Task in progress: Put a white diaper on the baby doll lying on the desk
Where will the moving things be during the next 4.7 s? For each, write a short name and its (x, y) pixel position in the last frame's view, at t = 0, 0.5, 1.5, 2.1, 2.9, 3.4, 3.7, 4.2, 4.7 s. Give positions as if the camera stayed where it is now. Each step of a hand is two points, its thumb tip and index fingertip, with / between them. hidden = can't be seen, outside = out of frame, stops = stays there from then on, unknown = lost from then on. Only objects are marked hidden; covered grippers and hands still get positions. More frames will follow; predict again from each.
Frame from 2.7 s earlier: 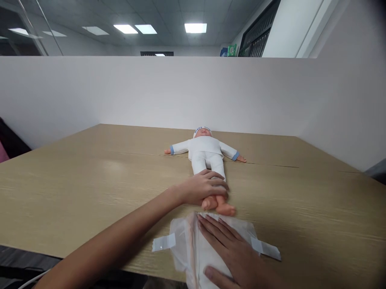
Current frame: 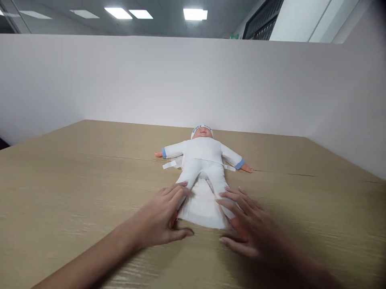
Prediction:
white diaper: (203, 202) (206, 172) (204, 190) (207, 196) (204, 199) (209, 195) (199, 198) (199, 203) (204, 200)
left hand: (192, 232)/(193, 200) (196, 158)/(193, 163) (193, 159)/(192, 158) (235, 188)/(228, 177) (229, 194)/(223, 176) (193, 173)/(193, 162) (171, 186)/(164, 185) (188, 170)/(183, 179) (192, 177)/(186, 177)
right hand: (224, 233)/(217, 205) (222, 162)/(220, 168) (238, 187)/(242, 190) (237, 191)/(245, 193) (217, 174)/(221, 177) (238, 197)/(229, 174) (199, 179)/(199, 178) (190, 178)/(199, 180) (200, 170)/(203, 175)

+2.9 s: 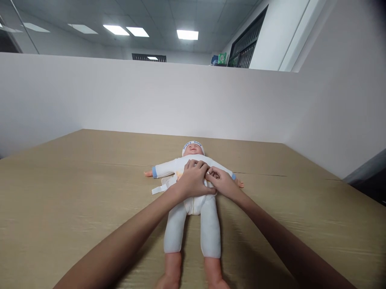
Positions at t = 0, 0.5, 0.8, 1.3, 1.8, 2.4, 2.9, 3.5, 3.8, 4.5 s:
left hand: (215, 191)/(210, 177) (185, 175)/(185, 166) (167, 187)/(161, 187) (181, 172)/(177, 181) (184, 178)/(179, 178) (190, 211)/(181, 210) (189, 209)/(186, 209) (188, 206)/(178, 195) (191, 207)/(185, 204) (182, 198)/(181, 198)
right hand: (205, 175)/(209, 178) (219, 191)/(212, 174) (190, 179)/(189, 178) (183, 179)/(190, 180) (191, 172)/(193, 176) (201, 210)/(202, 213) (199, 217)/(196, 211) (204, 205)/(210, 202) (202, 206)/(206, 209) (209, 204)/(210, 204)

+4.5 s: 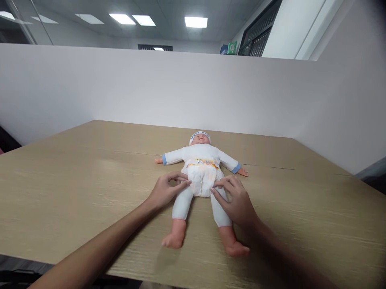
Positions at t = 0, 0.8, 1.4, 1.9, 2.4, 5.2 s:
baby doll in white outfit: (201, 164) (203, 165) outside outside outside outside
white diaper: (202, 178) (204, 181) outside outside outside hidden
left hand: (190, 182)/(189, 182) (182, 159)/(180, 153) outside unknown
right hand: (216, 189)/(216, 188) (222, 162)/(226, 166) outside/(268, 247) unknown

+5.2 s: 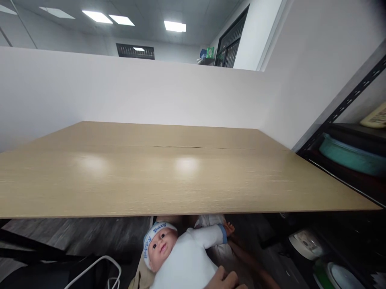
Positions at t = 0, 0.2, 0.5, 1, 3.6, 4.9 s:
baby doll in white outfit: (187, 265) (187, 267) (176, 271) (177, 272) (196, 165) (188, 145)
left hand: (220, 284)/(227, 277) (218, 279)/(227, 273) (211, 284)/(220, 273) (217, 276)/(223, 264) (188, 172)/(189, 170) (170, 143)/(164, 140)

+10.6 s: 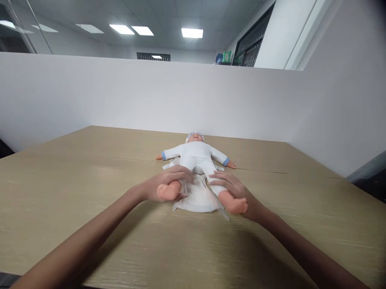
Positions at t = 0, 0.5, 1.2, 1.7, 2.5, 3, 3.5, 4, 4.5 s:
baby doll in white outfit: (197, 159) (196, 158) (196, 172) stops
white diaper: (198, 195) (198, 195) (198, 186) (197, 163) (197, 186) (198, 189) (197, 191) (194, 187) (191, 190)
left hand: (187, 198)/(197, 186) (171, 200)/(190, 194) (188, 191)/(188, 193) unknown
right hand: (220, 196)/(210, 185) (223, 200)/(212, 196) (215, 196)/(209, 192) (205, 149)/(204, 156) (226, 186)/(231, 188) (226, 184)/(233, 193) (208, 170)/(210, 174) (212, 186)/(206, 173) (183, 172)/(190, 172)

